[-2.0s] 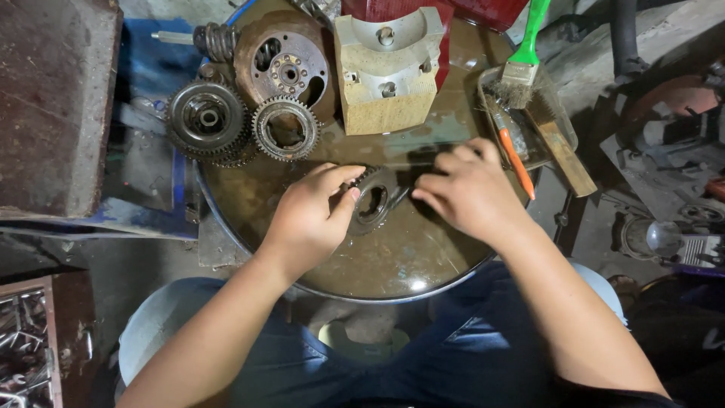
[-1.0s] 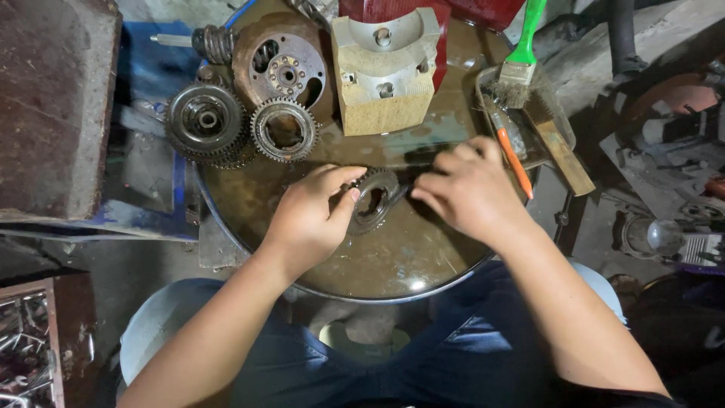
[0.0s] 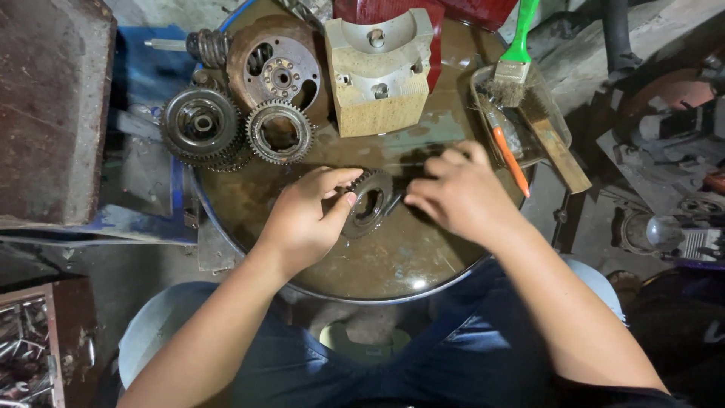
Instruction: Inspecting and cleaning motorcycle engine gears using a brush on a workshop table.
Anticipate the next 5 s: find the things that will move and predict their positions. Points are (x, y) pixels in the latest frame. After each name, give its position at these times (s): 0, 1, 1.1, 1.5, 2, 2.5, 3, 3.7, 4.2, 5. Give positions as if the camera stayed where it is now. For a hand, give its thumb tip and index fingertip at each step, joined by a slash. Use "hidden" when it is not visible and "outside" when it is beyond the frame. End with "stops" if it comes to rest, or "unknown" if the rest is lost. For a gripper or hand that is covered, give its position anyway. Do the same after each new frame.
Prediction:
small black cleaning brush: (400, 197) (371, 223) (368, 228) (372, 223) (376, 226) (397, 210) (395, 213) (378, 226) (389, 227) (399, 217)
right hand: (406, 201)/(414, 195) (374, 227)/(392, 229) (374, 229)/(386, 230) (378, 226)/(390, 226) (386, 229)/(393, 226) (413, 215)/(412, 209) (406, 218)/(403, 214) (388, 232)/(387, 232) (401, 228)/(401, 233) (410, 218)/(411, 220)

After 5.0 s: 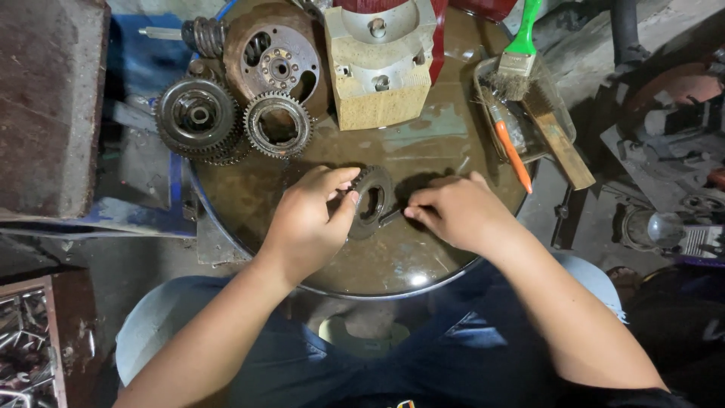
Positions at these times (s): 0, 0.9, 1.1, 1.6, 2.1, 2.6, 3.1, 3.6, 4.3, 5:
small black cleaning brush: (398, 212) (407, 192) (389, 222) (380, 226) (385, 225) (386, 225) (383, 226) (388, 219) (409, 185) (393, 207)
right hand: (409, 213)/(410, 215) (420, 197)/(418, 194) (400, 224)/(395, 223) (391, 231)/(394, 233) (396, 226)/(401, 230) (398, 225)/(400, 227) (390, 229)/(389, 228) (394, 223)/(396, 219) (419, 192)/(423, 185) (402, 210)/(403, 204)

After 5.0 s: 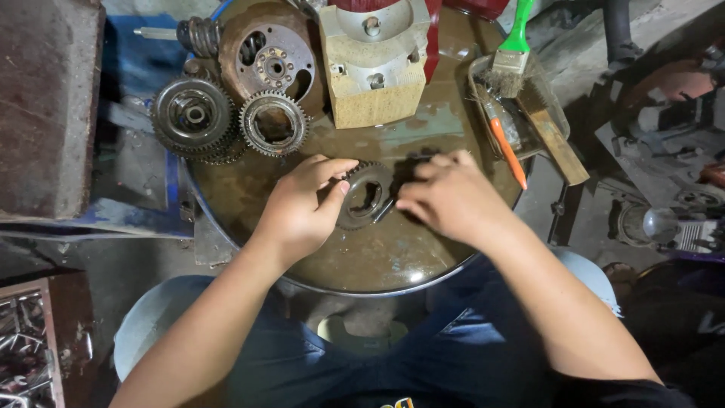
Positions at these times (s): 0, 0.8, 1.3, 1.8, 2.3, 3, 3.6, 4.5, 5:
small black cleaning brush: (391, 205) (389, 208) (397, 194) (403, 182) (403, 180) (404, 179) (396, 193) (393, 199) (384, 212)
right hand: (400, 208)/(401, 202) (396, 213)/(399, 205) (403, 196)/(407, 188) (413, 186)/(419, 176) (409, 186)/(419, 178) (412, 183)/(420, 175) (403, 198)/(414, 193) (399, 203)/(406, 194) (391, 213)/(393, 204)

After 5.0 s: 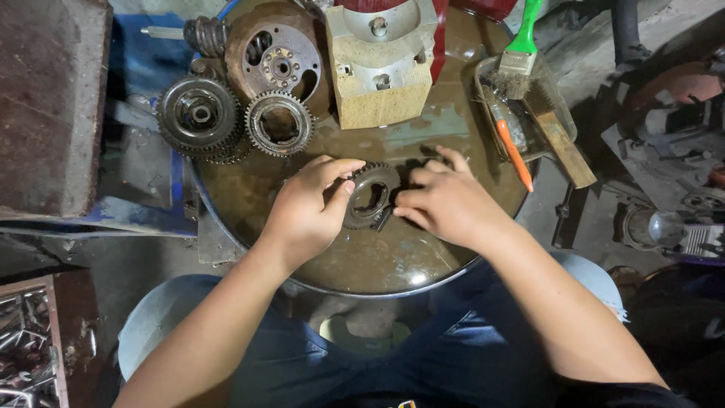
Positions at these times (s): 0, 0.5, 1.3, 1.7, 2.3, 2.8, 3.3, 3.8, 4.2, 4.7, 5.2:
small black cleaning brush: (389, 213) (397, 200) (390, 212) (387, 213) (409, 180) (401, 187) (397, 198) (396, 196) (394, 202) (395, 193) (397, 190)
left hand: (348, 183)/(360, 166) (349, 180)/(358, 164) (351, 184)/(358, 165) (350, 184)/(357, 164) (353, 187)/(361, 168) (352, 186)/(359, 168) (353, 186)/(359, 167) (360, 190)/(362, 169) (363, 191)/(365, 170) stops
right hand: (396, 215)/(398, 205) (402, 202)/(407, 195) (398, 214)/(401, 206) (397, 216)/(398, 207) (421, 185)/(429, 181) (409, 193)/(419, 192) (408, 198)/(415, 200) (410, 200)/(415, 202) (408, 205)/(413, 205) (408, 198)/(414, 198) (409, 195)/(417, 196)

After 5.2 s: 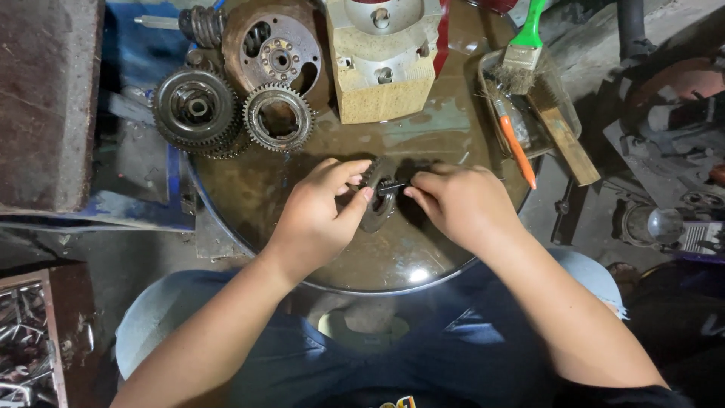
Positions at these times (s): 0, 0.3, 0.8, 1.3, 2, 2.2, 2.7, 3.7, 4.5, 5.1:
small black cleaning brush: (398, 187) (397, 191) (397, 185) (393, 192) (392, 200) (392, 197) (390, 198) (392, 189) stops
left hand: (367, 190)/(368, 166) (368, 190)/(369, 168) (366, 189)/(366, 167) (368, 191)/(369, 169) (379, 196)/(381, 169) (383, 196)/(383, 168) (380, 194)/(383, 166) (384, 197)/(385, 166) (373, 188)/(373, 162) (375, 190)/(374, 163)
right hand: (410, 192)/(418, 193) (415, 198)/(419, 200) (411, 191)/(418, 190) (405, 199)/(412, 195) (403, 211)/(406, 203) (403, 207)/(410, 202) (397, 209)/(405, 209) (404, 202)/(409, 189) (396, 194)/(405, 191) (398, 193)/(405, 189)

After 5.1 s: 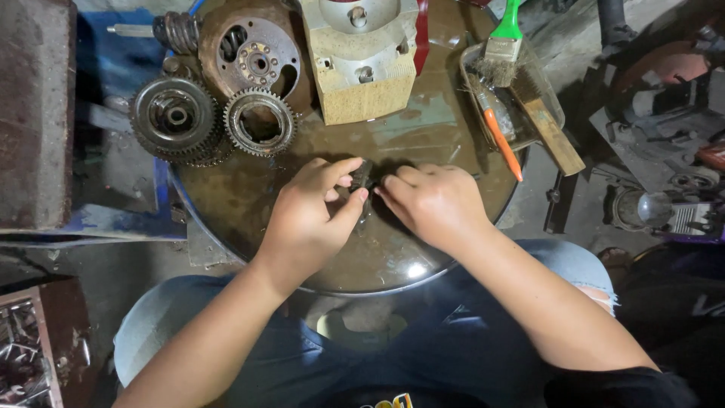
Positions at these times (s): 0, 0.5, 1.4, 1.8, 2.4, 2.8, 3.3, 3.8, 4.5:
small black cleaning brush: (374, 185) (374, 184) (372, 189) (378, 195) (373, 213) (372, 214) (372, 216) (373, 216) (380, 214)
left hand: (360, 191)/(358, 163) (358, 189)/(356, 163) (357, 190)/(354, 163) (349, 191)/(353, 163) (353, 195)/(356, 167) (356, 195)/(358, 167) (358, 197)/(360, 168) (360, 200)/(364, 171) (370, 208)/(373, 177)
right hand: (384, 192)/(392, 187) (384, 195)/(391, 187) (385, 198)/(391, 192) (392, 208)/(389, 194) (385, 215)/(384, 211) (383, 218)/(382, 219) (384, 216)/(376, 214) (385, 216)/(378, 215) (386, 215)/(385, 213)

